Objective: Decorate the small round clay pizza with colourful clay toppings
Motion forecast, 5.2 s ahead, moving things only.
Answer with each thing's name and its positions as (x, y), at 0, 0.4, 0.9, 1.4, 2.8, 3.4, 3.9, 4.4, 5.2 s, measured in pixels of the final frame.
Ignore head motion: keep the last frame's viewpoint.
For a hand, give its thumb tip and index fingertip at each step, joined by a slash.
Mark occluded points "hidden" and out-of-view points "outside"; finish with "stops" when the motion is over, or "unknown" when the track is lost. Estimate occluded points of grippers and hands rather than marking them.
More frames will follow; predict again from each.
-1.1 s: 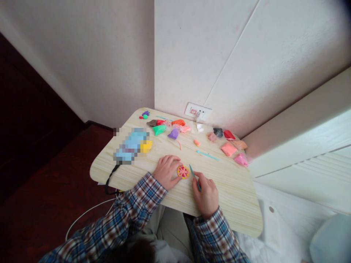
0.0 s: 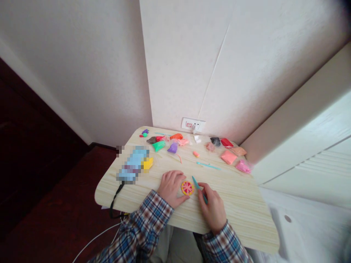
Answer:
small round clay pizza: (188, 188) (185, 187) (185, 187) (186, 186) (193, 109) (204, 110) (207, 110) (207, 111) (209, 105)
teal plastic clay knife: (199, 188) (193, 189) (196, 189) (197, 188) (193, 133) stops
left hand: (187, 199)/(186, 179) (187, 196)/(187, 183) (187, 195)/(187, 182) (187, 193)/(187, 180) (192, 109)/(192, 104) (205, 112)/(206, 114) (204, 106)/(205, 113) (201, 107)/(202, 116) (208, 105)/(205, 115)
right hand: (198, 191)/(196, 187) (197, 193)/(193, 188) (198, 192)/(195, 188) (199, 191)/(196, 187) (210, 113)/(200, 119) (210, 107)/(207, 120) (207, 116)/(203, 127) (211, 110)/(207, 123) (213, 107)/(212, 123)

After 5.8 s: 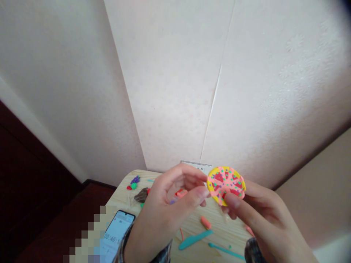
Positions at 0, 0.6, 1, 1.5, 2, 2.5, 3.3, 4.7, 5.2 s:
small round clay pizza: (226, 186) (219, 184) (219, 186) (214, 180) (219, 185) (223, 192) (220, 196) (230, 186) (224, 185)
left hand: (212, 189)/(211, 186) (205, 183)/(208, 170) (203, 182)/(211, 171) (202, 179)/(205, 176) (209, 185)/(220, 188) (214, 189)/(229, 194) (219, 193)/(226, 184) (224, 201)/(222, 170) (208, 189)/(210, 172)
right hand: (219, 195)/(221, 210) (229, 192)/(220, 196) (231, 186)/(235, 217) (224, 186)/(222, 198) (230, 189)/(228, 190) (232, 192)/(231, 196) (226, 188)/(227, 204) (233, 194)/(223, 197) (229, 197)/(228, 207)

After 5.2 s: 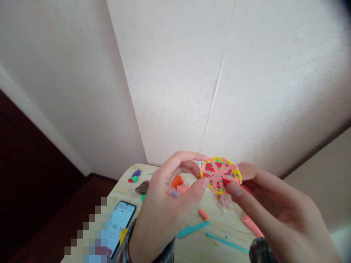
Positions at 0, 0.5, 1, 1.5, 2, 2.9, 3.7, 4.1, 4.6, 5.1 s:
small round clay pizza: (220, 175) (221, 175) (221, 174) (222, 174) (222, 177) (221, 175) (138, 168) (116, 185) (123, 187) (147, 171)
left hand: (205, 178)/(208, 163) (201, 177)/(209, 163) (201, 174)/(209, 163) (200, 171)/(201, 175) (202, 172)/(200, 177) (202, 173)/(200, 176) (123, 172)/(124, 174) (114, 183)/(112, 183) (118, 187)/(119, 184) (145, 170)/(145, 170)
right hand: (225, 186)/(223, 196) (224, 187)/(224, 196) (225, 185)/(219, 187) (223, 184)/(220, 187) (223, 185)/(221, 190) (223, 186)/(223, 195) (263, 243)/(248, 228) (222, 262)/outside (211, 225)/(208, 228) (214, 223)/(212, 225)

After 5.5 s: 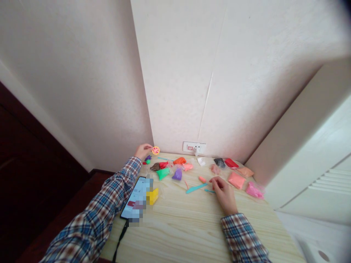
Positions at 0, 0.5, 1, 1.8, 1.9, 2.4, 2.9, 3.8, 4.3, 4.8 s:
small round clay pizza: (155, 150) (158, 158) stops
left hand: (155, 148)/(154, 149) (150, 152)/(149, 153) (138, 169)/(137, 169) (139, 168)/(140, 169) (139, 168)/(140, 169) (139, 170)/(141, 171) (139, 172)/(141, 173) (140, 172)/(141, 173) (140, 171)/(142, 172) (139, 169)/(140, 170)
right hand: (212, 180)/(210, 184) (213, 180)/(210, 184) (210, 181)/(208, 184) (206, 184)/(204, 188) (206, 184)/(204, 189) (205, 185)/(204, 189) (206, 187)/(207, 192) stops

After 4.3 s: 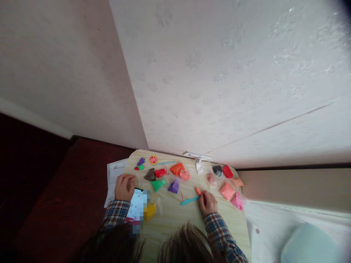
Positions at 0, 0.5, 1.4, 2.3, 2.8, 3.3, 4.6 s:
teal plastic clay knife: (190, 200) (190, 200) (190, 200) (190, 200) (190, 200) (190, 200) (208, 222)
thin pink clay strip: (182, 196) (182, 196) (182, 196) (182, 196) (182, 196) (182, 196) (186, 231)
left hand: (132, 178)/(134, 177) (131, 178)/(132, 177) (127, 179)/(127, 176) (130, 174)/(129, 168) (130, 176)/(132, 172) (138, 184)/(139, 181) (187, 233)/(188, 235)
right hand: (201, 194)/(200, 196) (202, 195)/(201, 196) (201, 198)/(199, 200) (205, 194)/(201, 193) (206, 199)/(203, 198) (207, 200)/(205, 199) (211, 230)/(209, 223)

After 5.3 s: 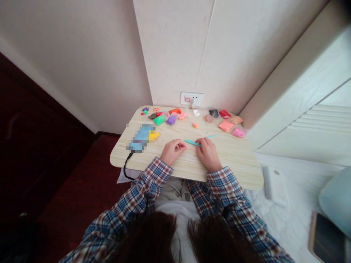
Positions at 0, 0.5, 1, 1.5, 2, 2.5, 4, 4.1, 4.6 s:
thin pink clay strip: (184, 148) (186, 140) (188, 139) (190, 137) (190, 138) (189, 139) (189, 139) (189, 139) (186, 135)
left hand: (186, 147)/(186, 147) (188, 140)/(187, 140) (190, 138)/(189, 139) (189, 139)/(190, 135) (192, 141)/(191, 140) (189, 139)/(190, 140) (189, 139)/(189, 140) (189, 139)/(189, 140) (186, 134)/(186, 133)
right hand: (198, 146)/(195, 143) (194, 138)/(192, 140) (193, 139)/(194, 142) (192, 140)/(191, 142) (191, 139)/(191, 142) (190, 141)/(191, 144) (190, 141)/(190, 143) (190, 141)/(190, 143) (187, 136)/(187, 138)

